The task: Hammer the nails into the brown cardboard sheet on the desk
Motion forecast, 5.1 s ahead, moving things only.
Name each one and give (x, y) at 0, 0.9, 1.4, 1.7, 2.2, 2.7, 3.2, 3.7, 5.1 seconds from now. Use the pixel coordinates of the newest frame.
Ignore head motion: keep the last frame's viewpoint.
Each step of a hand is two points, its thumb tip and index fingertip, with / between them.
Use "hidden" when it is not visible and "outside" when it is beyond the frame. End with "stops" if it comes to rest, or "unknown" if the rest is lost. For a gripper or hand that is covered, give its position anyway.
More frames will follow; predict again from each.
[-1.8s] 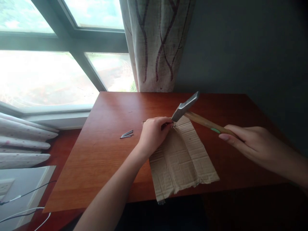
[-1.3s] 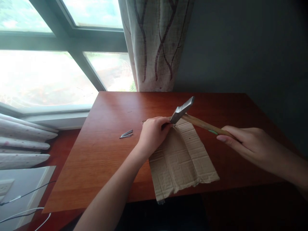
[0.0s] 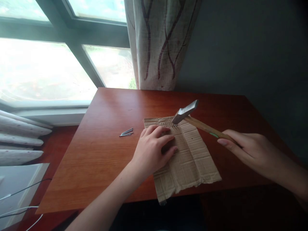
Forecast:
wooden-handled hammer: (198, 124) (197, 126) (195, 126) (195, 126) (195, 127) (244, 110) (246, 107) (244, 116) (245, 116)
left hand: (175, 147)/(175, 139) (175, 146)/(175, 139) (175, 145)/(175, 139) (175, 145)/(175, 139) (175, 145)/(175, 139) (175, 145)/(175, 139) (172, 142)/(175, 138) (130, 131)/(133, 130) (122, 140)/(121, 139)
right hand: (220, 141)/(229, 150) (219, 142)/(227, 151) (217, 143)/(225, 151) (216, 142)/(225, 151) (216, 144)/(224, 152) (215, 122)/(217, 132) (211, 116)/(211, 129) (207, 122)/(208, 135) (207, 122)/(208, 135)

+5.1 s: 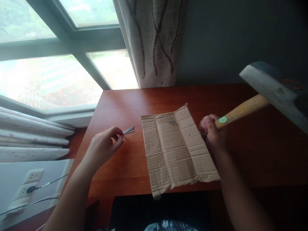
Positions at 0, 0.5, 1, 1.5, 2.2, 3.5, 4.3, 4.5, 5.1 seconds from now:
wooden-handled hammer: (248, 107) (247, 106) (248, 106) (245, 107) (247, 107) (248, 107) (248, 107) (248, 106) (232, 97)
small steel nail: (125, 137) (129, 126) (167, 115) (169, 117) stops
left hand: (122, 138)/(122, 137) (131, 128)/(129, 124) (168, 117)/(166, 115) (169, 119)/(169, 117) (168, 120)/(171, 120) (167, 119)/(167, 120) (165, 121)/(168, 122) stops
right hand: (205, 117)/(208, 130) (206, 117)/(208, 130) (206, 116)/(209, 130) (205, 117)/(207, 130) (205, 117)/(208, 130) (206, 117)/(209, 130) (205, 117)/(208, 130) (205, 117)/(208, 130) (210, 118)/(212, 124)

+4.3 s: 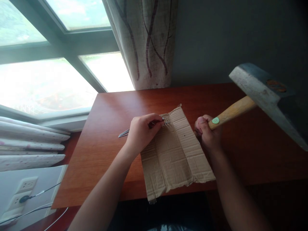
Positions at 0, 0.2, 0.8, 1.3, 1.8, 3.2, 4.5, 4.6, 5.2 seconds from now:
wooden-handled hammer: (239, 107) (239, 106) (224, 98) (194, 113) (192, 113) (187, 118) (189, 119) (191, 117) (192, 119)
left hand: (160, 123)/(162, 124) (160, 123)/(162, 124) (160, 123)/(162, 123) (161, 124)/(163, 124) (160, 123)/(164, 124) (161, 123)/(163, 125) (169, 146)/(170, 142) stops
right hand: (199, 118)/(203, 131) (199, 117)/(203, 130) (203, 119)/(206, 125) (221, 133)/(238, 144) (213, 133)/(231, 144) (208, 136)/(229, 146) (207, 139)/(227, 150) (208, 138)/(228, 149) (209, 140)/(227, 150)

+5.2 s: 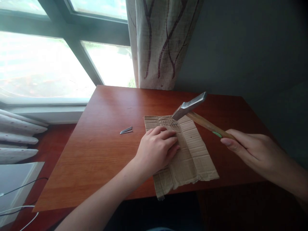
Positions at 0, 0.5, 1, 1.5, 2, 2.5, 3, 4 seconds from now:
wooden-handled hammer: (202, 121) (198, 123) (201, 122) (202, 122) (205, 117) (206, 116) (201, 122) (198, 124)
left hand: (178, 145)/(178, 142) (178, 145)/(178, 143) (179, 146)/(172, 129) (177, 146)/(172, 130) stops

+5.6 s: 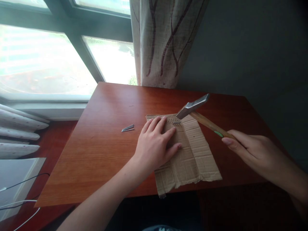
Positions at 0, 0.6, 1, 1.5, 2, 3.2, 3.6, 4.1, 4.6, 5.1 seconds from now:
wooden-handled hammer: (205, 122) (196, 125) (233, 108) (246, 99) (247, 104) (253, 107) (253, 106) (253, 107) (254, 106) (255, 106)
brown cardboard sheet: (182, 153) (182, 153) (182, 153) (182, 153) (182, 153) (181, 147) stops
left hand: (180, 144)/(175, 131) (180, 144)/(176, 130) (180, 144)/(175, 130) (162, 121)/(158, 112) (148, 117)/(143, 117) (157, 125)/(153, 129) (145, 123)/(142, 127) (126, 133)/(126, 133) (128, 131)/(128, 132) (128, 132)/(128, 134)
right hand: (222, 140)/(233, 151) (216, 143)/(226, 151) (223, 129)/(230, 134) (217, 108)/(213, 120) (215, 111)/(213, 123) (216, 112)/(215, 125) stops

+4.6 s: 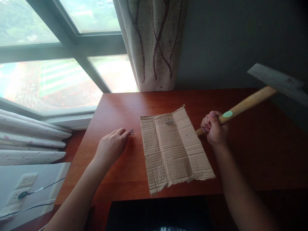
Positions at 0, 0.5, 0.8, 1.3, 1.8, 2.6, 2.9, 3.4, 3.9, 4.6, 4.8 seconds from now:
small steel nail: hidden hidden (125, 131) (165, 117) (163, 119) stops
left hand: (127, 137)/(128, 137) (127, 137)/(128, 139) (126, 135)/(124, 135) (164, 119)/(164, 119) (163, 120)/(163, 121) stops

